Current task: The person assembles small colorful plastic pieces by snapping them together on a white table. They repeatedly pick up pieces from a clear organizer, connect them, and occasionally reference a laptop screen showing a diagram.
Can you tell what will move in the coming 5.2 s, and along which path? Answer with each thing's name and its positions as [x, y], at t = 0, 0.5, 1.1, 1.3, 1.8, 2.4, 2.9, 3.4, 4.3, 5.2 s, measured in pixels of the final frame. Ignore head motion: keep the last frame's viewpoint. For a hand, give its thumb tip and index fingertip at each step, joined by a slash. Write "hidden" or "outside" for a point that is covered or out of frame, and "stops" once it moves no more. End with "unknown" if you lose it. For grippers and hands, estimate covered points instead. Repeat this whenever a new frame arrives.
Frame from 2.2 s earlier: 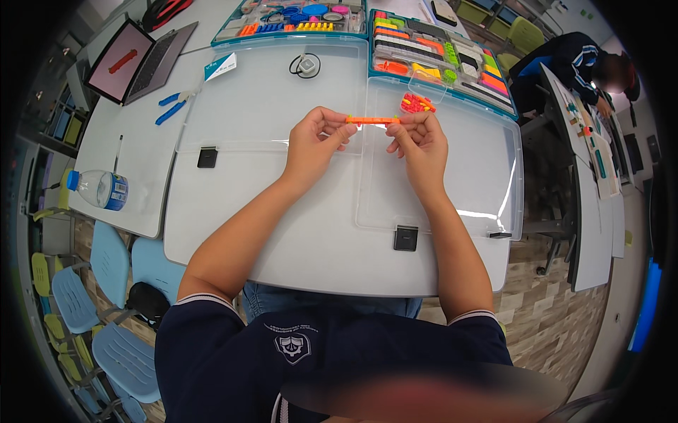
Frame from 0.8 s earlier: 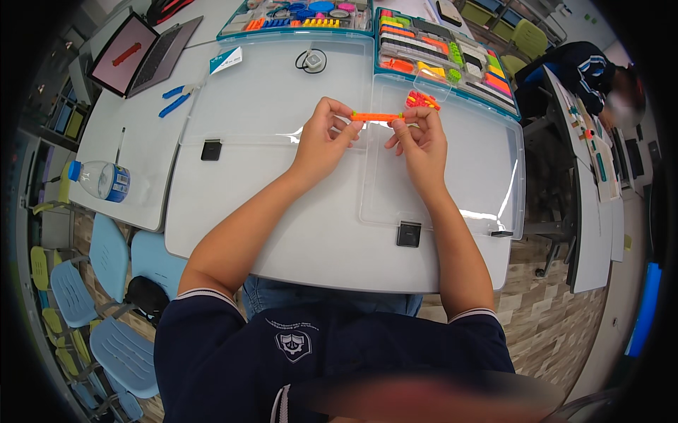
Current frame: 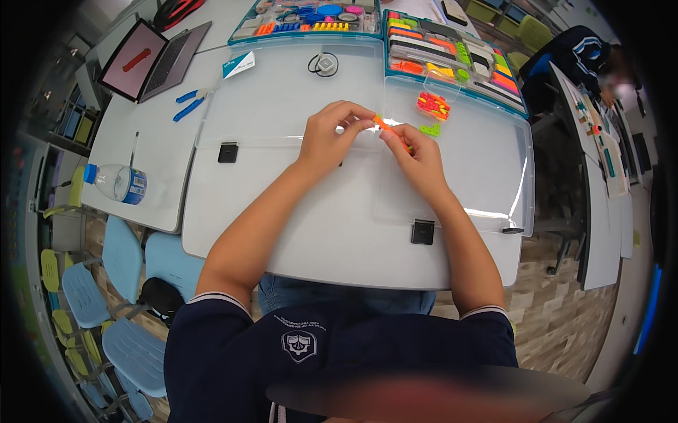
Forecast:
orange plastic beam with yellow end pins: [390, 132] [215, 167] [213, 165] [214, 168] [215, 169] [215, 171] [216, 170] [215, 170] [220, 162] [394, 93]
left hand: [365, 119]/[366, 112] [213, 72]/[214, 69] [150, 91]/[147, 88] [148, 93]/[147, 91] [134, 101]/[133, 96] [137, 98]/[136, 93] [137, 88]/[136, 80] [138, 96]/[138, 92] [170, 64]/[165, 59] [352, 90]/[367, 87]
right hand: [384, 135]/[388, 139] [207, 172]/[216, 165] [208, 172]/[220, 173] [209, 175]/[220, 175] [210, 176]/[221, 175] [210, 177]/[220, 176] [211, 176]/[220, 175] [211, 177]/[220, 174] [217, 168]/[226, 169] [403, 101]/[391, 88]

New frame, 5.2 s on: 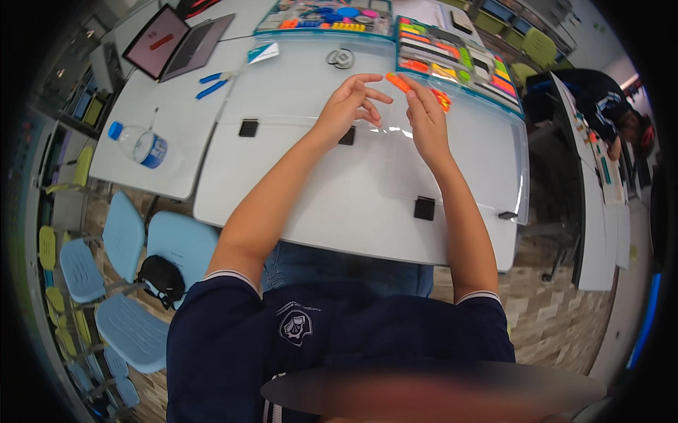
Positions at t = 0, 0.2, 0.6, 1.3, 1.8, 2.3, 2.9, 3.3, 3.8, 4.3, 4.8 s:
orange plastic beam with yellow end pins: [403, 85] [407, 111] [401, 116] [402, 121] [401, 123] [400, 122] [402, 123] [407, 129] [401, 119] [397, 109] [398, 109]
small red connector pin: hidden hidden hidden hidden hidden [446, 92] [425, 117] [424, 109] [415, 114] stops
left hand: [366, 80]/[379, 79] [387, 110]/[393, 104] [389, 114]/[391, 112] [391, 124]/[393, 114] [390, 118]/[392, 113] [389, 118]/[392, 112] [395, 125]/[394, 117] [402, 133]/[399, 123] [394, 121]/[392, 112] [388, 111]/[387, 103] [388, 108]/[390, 106]
right hand: [409, 91]/[400, 81] [413, 115]/[414, 100] [458, 85]/[461, 83] [437, 94]/[436, 92] [439, 96]/[438, 93] [445, 89]/[450, 89] [429, 105]/[429, 108] [424, 110]/[425, 107] [417, 116]/[413, 113] stops

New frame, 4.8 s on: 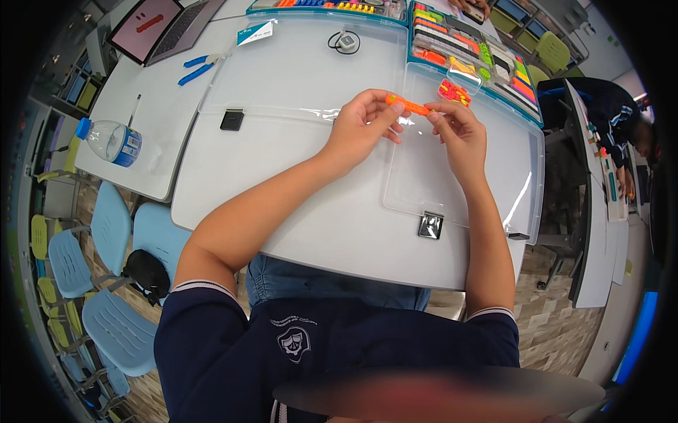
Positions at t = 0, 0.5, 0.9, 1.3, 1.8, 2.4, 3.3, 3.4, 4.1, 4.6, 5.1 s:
orange plastic beam with yellow end pins: [409, 106] [406, 103] [409, 114] [408, 125] [410, 132] [408, 136] [400, 139] [399, 139] [412, 147] stops
small red connector pin: [428, 110] [433, 107] [432, 106] [416, 121] [414, 123] [409, 128] [403, 132] [401, 131] hidden hidden hidden
left hand: [399, 104]/[400, 101] [396, 102]/[397, 95] [397, 108]/[399, 104] [399, 112]/[402, 111] [403, 116]/[404, 118] [405, 129]/[402, 122] [398, 134]/[392, 129] [398, 133]/[391, 127] [412, 140]/[405, 136] [414, 141]/[409, 136] [412, 140]/[410, 133]
right hand: [429, 114]/[429, 107] [436, 110]/[433, 100] [437, 110]/[436, 102] [420, 122]/[420, 118] [421, 120]/[415, 118] [414, 124]/[412, 123] [411, 132]/[410, 130] [410, 131]/[409, 129] [472, 105]/[472, 95] [457, 107]/[461, 90] [464, 96]/[461, 90]

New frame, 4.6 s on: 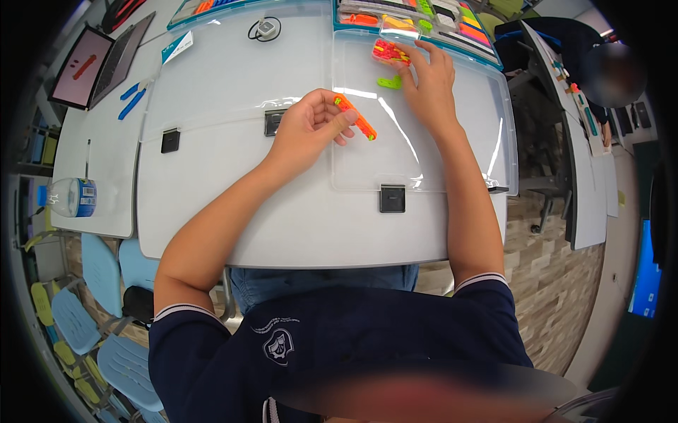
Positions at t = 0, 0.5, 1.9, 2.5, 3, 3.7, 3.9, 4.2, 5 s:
orange plastic beam with yellow end pins: [356, 117] [357, 116] [306, 105] [312, 96] [322, 94] [323, 95] [324, 92] [323, 90] [335, 88]
small red connector pin: hidden hidden hidden [350, 80] [333, 94] [336, 95] [335, 91] [344, 85] [343, 90]
left hand: [354, 113]/[349, 109] [352, 112]/[350, 106] [323, 78]/[337, 78] [302, 72]/[332, 76] [318, 79]/[336, 69] [327, 87]/[337, 69] [337, 93]/[342, 67] [338, 97]/[339, 77] [338, 101]/[338, 80]
right hand: [400, 65]/[400, 47] [405, 52]/[401, 48] [395, 43]/[396, 38] [359, 79]/[358, 79] [337, 99]/[342, 98] [338, 99]/[343, 98] [341, 96]/[343, 95] [350, 88]/[350, 90] [348, 91]/[351, 91]

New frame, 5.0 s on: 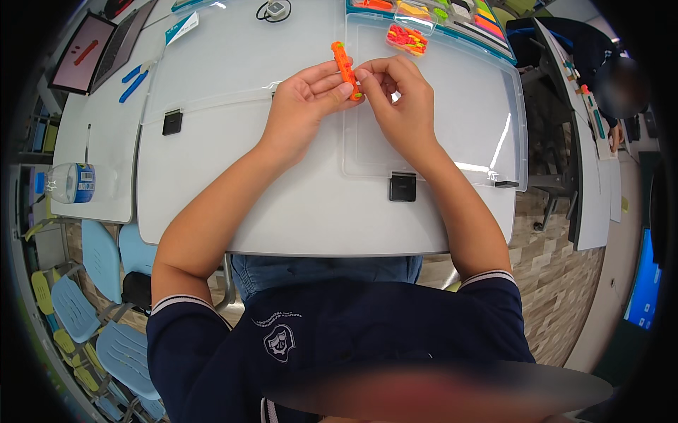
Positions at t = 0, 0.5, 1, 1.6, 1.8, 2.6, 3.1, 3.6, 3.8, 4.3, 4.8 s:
orange plastic beam with yellow end pins: [346, 71] [346, 71] [348, 70] [322, 48] [327, 39] [322, 34] [218, 44] [159, 120] [159, 122] [162, 128] [163, 126]
small red connector pin: [351, 61] [349, 61] [352, 63] [337, 39] [332, 32] [330, 27] hidden hidden hidden hidden hidden
small red connector pin: [355, 73] [354, 73] [355, 73] [341, 51] [336, 44] hidden hidden hidden hidden hidden hidden
left hand: [350, 84]/[350, 63] [353, 84]/[352, 64] [354, 84]/[349, 59] [332, 57]/[325, 42] [326, 52]/[325, 37] [319, 49]/[307, 29] [166, 17]/[157, 4] [107, 65]/[97, 58] [102, 72]/[97, 61] [86, 93]/[80, 86] [87, 82]/[83, 75]
right hand: [361, 74]/[363, 74] [361, 75]/[363, 76] [361, 76]/[361, 76] [375, 59]/[370, 44] [369, 45]/[364, 35] [342, 36]/[323, 39] [213, 49]/[211, 59] [158, 127]/[171, 129] [158, 131]/[171, 132] stops

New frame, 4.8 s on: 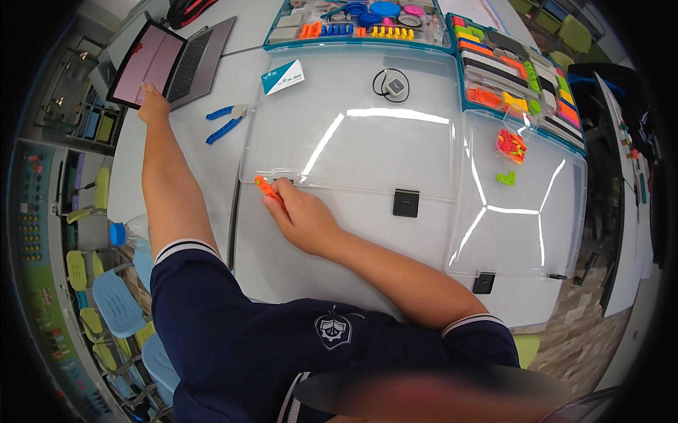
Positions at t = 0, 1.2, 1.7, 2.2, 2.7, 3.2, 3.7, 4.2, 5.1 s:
orange plastic beam with yellow end pins: [268, 189] [268, 190] [268, 190] [268, 189] [269, 189] [271, 178] [305, 135] [421, 100] [483, 138]
left hand: [155, 97]/[149, 88] [151, 106]/[147, 98] [154, 105]/[151, 96] [158, 107]/[155, 96] [154, 105]/[148, 97] [204, 60]/[197, 50] [280, 82]/[292, 71] [417, 100]/[439, 99] [482, 123]/[487, 118]
right hand: [267, 201]/[276, 199] [267, 201]/[277, 199] [268, 200]/[276, 197] [268, 201]/[277, 199] [268, 201]/[277, 198] [270, 188]/[275, 187] [309, 145]/[306, 142] [415, 100]/[416, 98] [556, 132]/[551, 134]

